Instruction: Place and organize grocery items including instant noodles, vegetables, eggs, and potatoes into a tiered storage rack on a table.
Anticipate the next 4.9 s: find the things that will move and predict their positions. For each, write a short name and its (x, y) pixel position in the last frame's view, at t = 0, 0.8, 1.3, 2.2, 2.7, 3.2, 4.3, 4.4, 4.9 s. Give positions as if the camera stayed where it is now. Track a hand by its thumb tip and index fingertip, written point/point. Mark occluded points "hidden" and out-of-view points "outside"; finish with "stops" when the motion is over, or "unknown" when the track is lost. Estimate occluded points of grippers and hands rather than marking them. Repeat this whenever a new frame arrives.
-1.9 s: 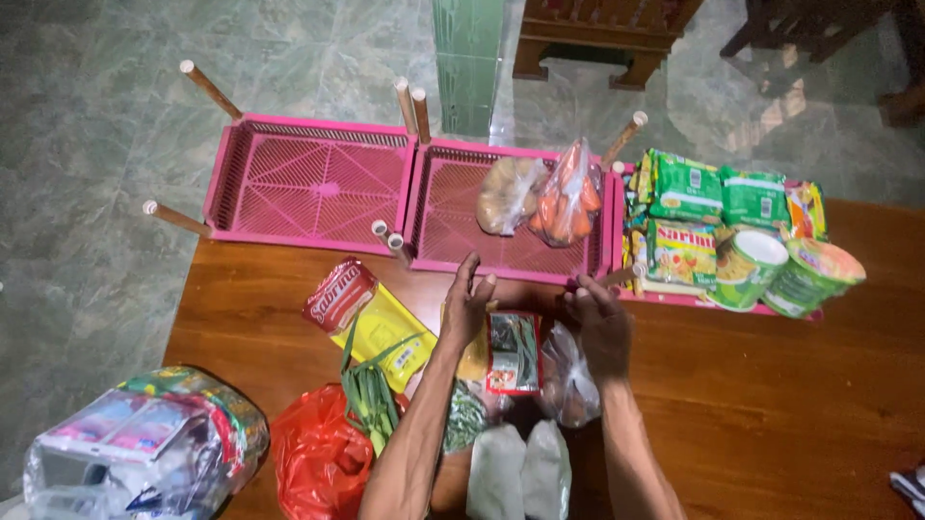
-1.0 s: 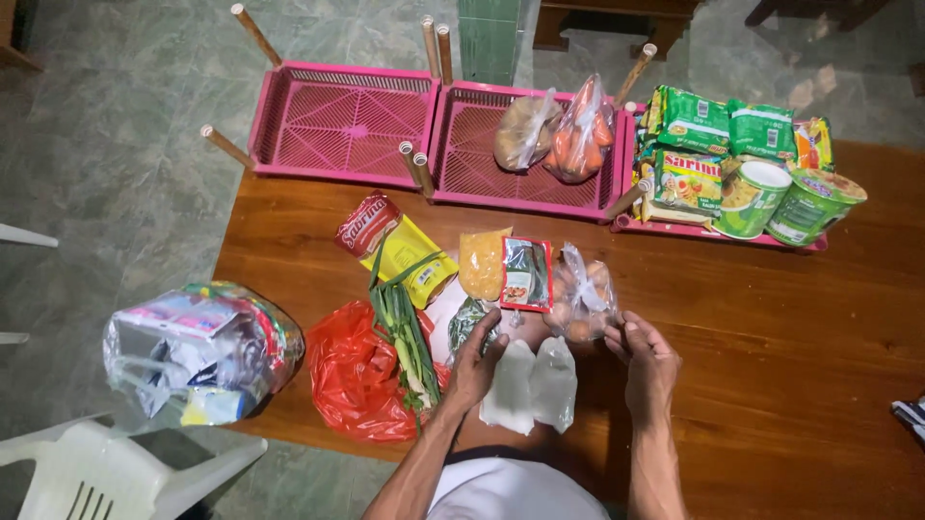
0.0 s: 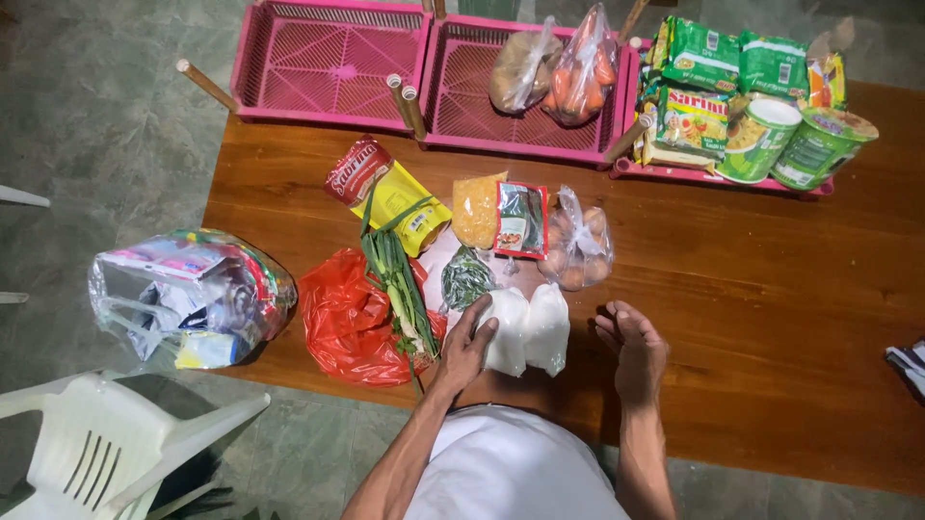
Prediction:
left hand: (494, 322)/(488, 297) (514, 323)/(506, 295) (558, 302)/(549, 271) (560, 282)/(550, 250) (557, 276)/(545, 241) (553, 276)/(546, 242) (538, 269)/(536, 245) (533, 262)/(534, 240) (539, 259)/(540, 242)
right hand: (625, 316)/(617, 305) (598, 304)/(611, 294) (586, 264)/(615, 248) (565, 239)/(592, 225) (581, 238)/(589, 236) (586, 245)/(590, 242) (603, 246)/(610, 248) (606, 243)/(614, 245) (597, 220)/(603, 225)

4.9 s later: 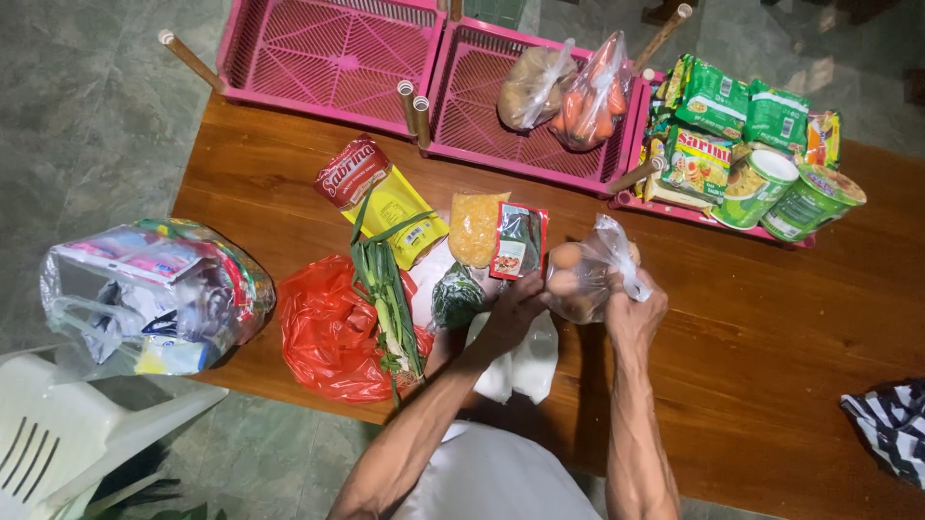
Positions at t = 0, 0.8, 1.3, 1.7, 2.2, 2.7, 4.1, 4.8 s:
clear plastic bag of eggs: (588, 276) (524, 208) (504, 153) (494, 101) (477, 82) (474, 87) (470, 99) (470, 103)
left hand: (547, 297)/(548, 278) (493, 229)/(491, 205) (471, 176)/(462, 151) (454, 124)/(438, 112) (453, 109)/(446, 97) (450, 101)/(436, 85) (458, 121)/(434, 102) (464, 141)/(441, 112)
right hand: (615, 270)/(619, 273) (541, 188)/(548, 194) (515, 122)/(518, 120) (510, 72)/(512, 67) (491, 52)/(498, 49) (491, 67)/(494, 65) (471, 89)/(482, 90) (492, 106)/(496, 95)

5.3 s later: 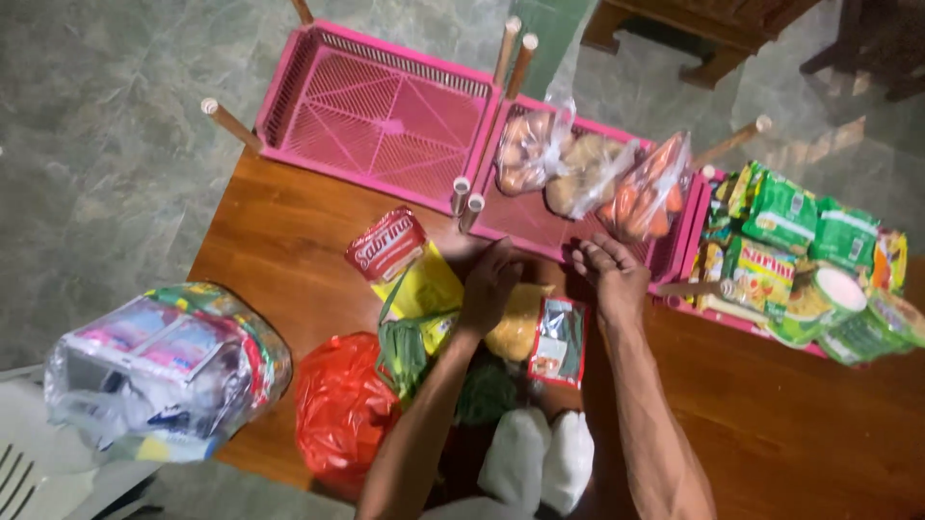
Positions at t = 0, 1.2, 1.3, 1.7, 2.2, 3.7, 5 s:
left hand: (517, 270)/(519, 251) (504, 453)/(499, 422) (511, 462)/(506, 427) (526, 477)/(519, 442) (529, 483)/(523, 451) (505, 425)/(465, 398) (516, 428)/(505, 430)
right hand: (594, 248)/(593, 237) (657, 471)/(650, 454) (660, 477)/(652, 459) (659, 488)/(651, 469) (659, 488)/(651, 468) (567, 452)/(564, 432) (521, 420)/(519, 412)

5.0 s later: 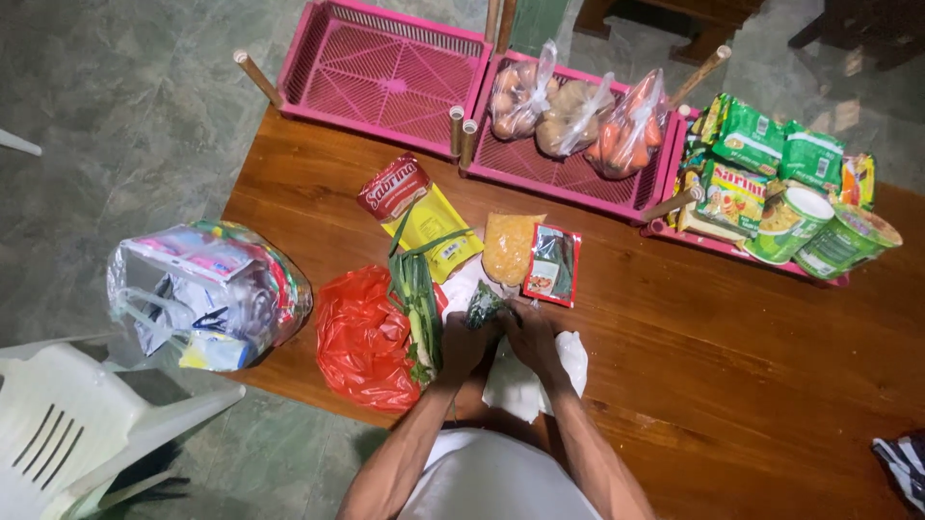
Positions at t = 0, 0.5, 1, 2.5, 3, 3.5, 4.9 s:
small bag of green chilies: (486, 305) (486, 300) (501, 302) (546, 272) (582, 232) (624, 179) (618, 154)
left hand: (499, 322)/(490, 329) (489, 314)/(491, 315) (497, 318)/(489, 305) (539, 272)/(550, 264) (573, 224)/(581, 219) (605, 180)/(612, 184) (584, 159)/(574, 140)
right hand: (502, 314)/(501, 311) (506, 304)/(506, 287) (512, 309)/(513, 292) (552, 297)/(557, 276) (593, 240)/(598, 226) (637, 173)/(641, 162) (624, 149)/(638, 118)

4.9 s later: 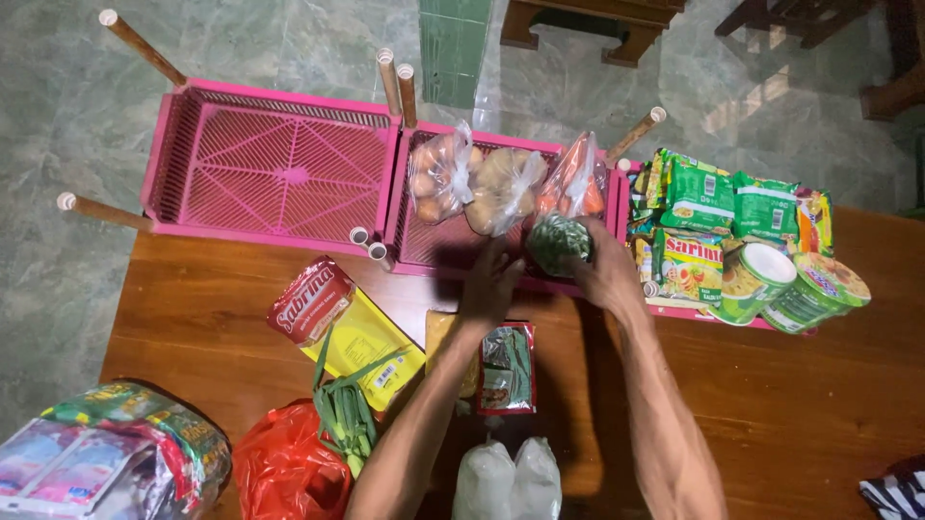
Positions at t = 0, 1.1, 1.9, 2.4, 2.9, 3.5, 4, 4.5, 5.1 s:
small bag of green chilies: (558, 243) (561, 260) stops
left hand: (520, 265)/(506, 238) (540, 287)/(530, 256) (549, 299)/(538, 259) (540, 330)/(530, 289) (495, 425)/(495, 402) outside/(463, 482) outside/(460, 504) outside/(479, 498) (475, 516)/(465, 481)
right hand: (562, 262)/(574, 222) (585, 265)/(570, 233) (588, 269)/(571, 237) (599, 289)/(585, 269) (580, 406)/(578, 391) (576, 474)/(570, 459) (577, 503)/(569, 490) (584, 508)/(576, 498) (575, 500)/(568, 489)

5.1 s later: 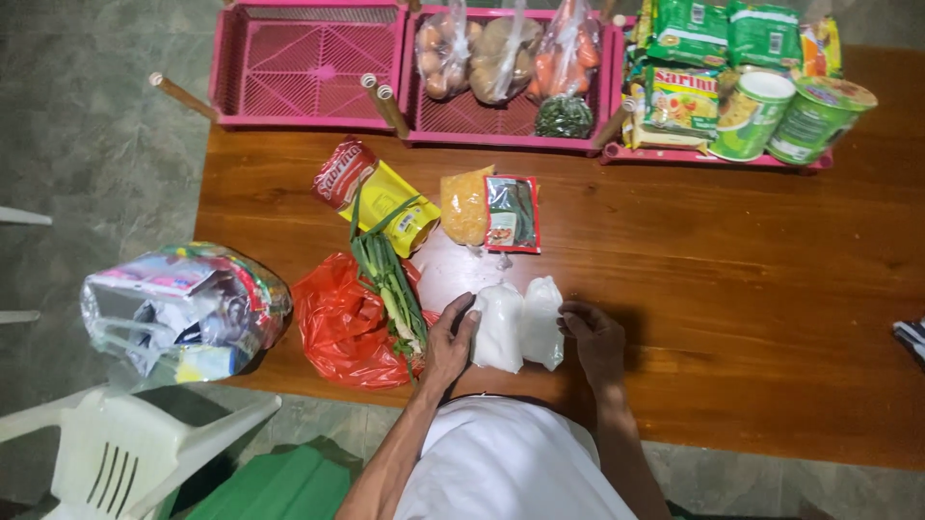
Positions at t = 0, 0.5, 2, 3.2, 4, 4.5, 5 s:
red and green seasoning packet: (512, 214) (512, 214) (505, 210) (576, 240) stops
left hand: (475, 315)/(469, 296) (458, 310)/(454, 294) (482, 239)/(479, 238) (499, 257)/(498, 250) (491, 254)/(490, 248) (471, 249)/(469, 243) (459, 242)/(446, 235)
right hand: (569, 315)/(563, 308) (564, 311)/(558, 304) (519, 230)/(536, 223) (591, 257)/(598, 253) (595, 267)/(606, 260) (583, 254)/(599, 245) (523, 219)/(544, 210)

